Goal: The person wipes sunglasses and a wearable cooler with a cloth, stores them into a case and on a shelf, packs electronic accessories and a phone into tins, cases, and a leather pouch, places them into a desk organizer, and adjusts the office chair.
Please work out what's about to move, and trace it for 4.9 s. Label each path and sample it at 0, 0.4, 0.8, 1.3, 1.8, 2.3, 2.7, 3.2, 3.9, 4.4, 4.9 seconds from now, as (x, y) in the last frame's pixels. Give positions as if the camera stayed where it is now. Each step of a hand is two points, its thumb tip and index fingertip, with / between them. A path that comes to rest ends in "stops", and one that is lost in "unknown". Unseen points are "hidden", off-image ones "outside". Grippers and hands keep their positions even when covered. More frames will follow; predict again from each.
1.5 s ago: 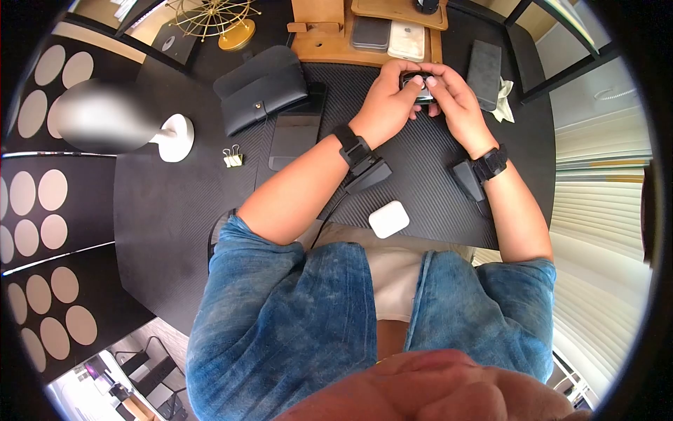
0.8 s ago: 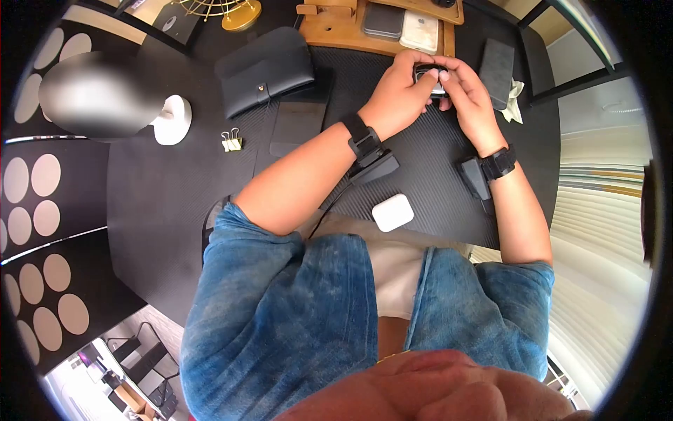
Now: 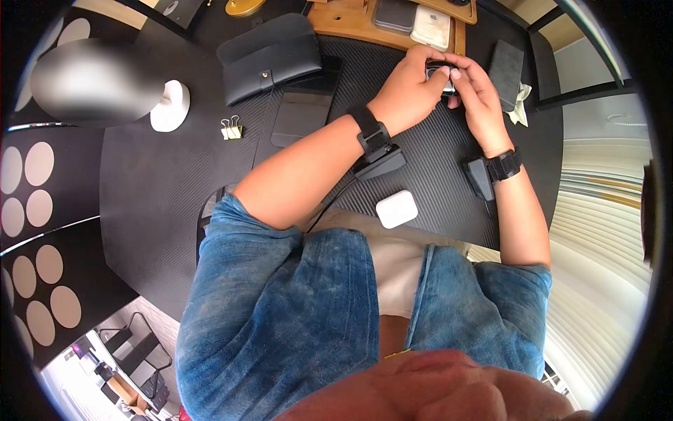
left hand: (447, 73)/(437, 60) (447, 74)/(437, 62) (448, 75)/(437, 60) (449, 74)/(440, 64) (440, 62)/(441, 62) (441, 64)/(440, 64) (440, 63)/(440, 64) (442, 64)/(441, 63) (445, 66)/(441, 62) stops

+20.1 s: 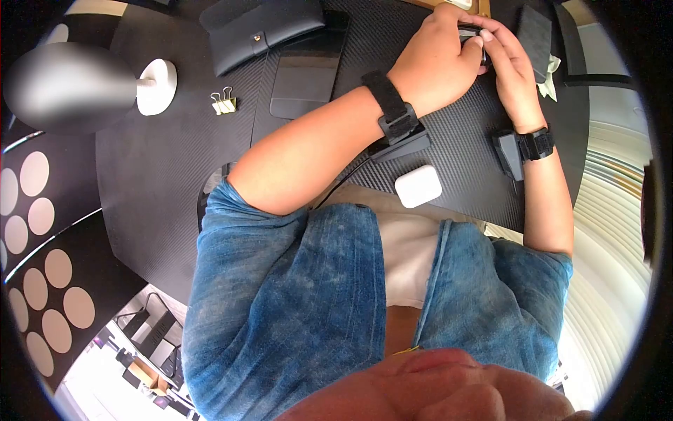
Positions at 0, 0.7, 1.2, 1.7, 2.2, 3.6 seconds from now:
left hand: (481, 36)/(468, 18) (475, 30)/(466, 23) (466, 17)/(462, 19) (462, 16)/(461, 18) (476, 29)/(464, 20) (477, 32)/(463, 21)

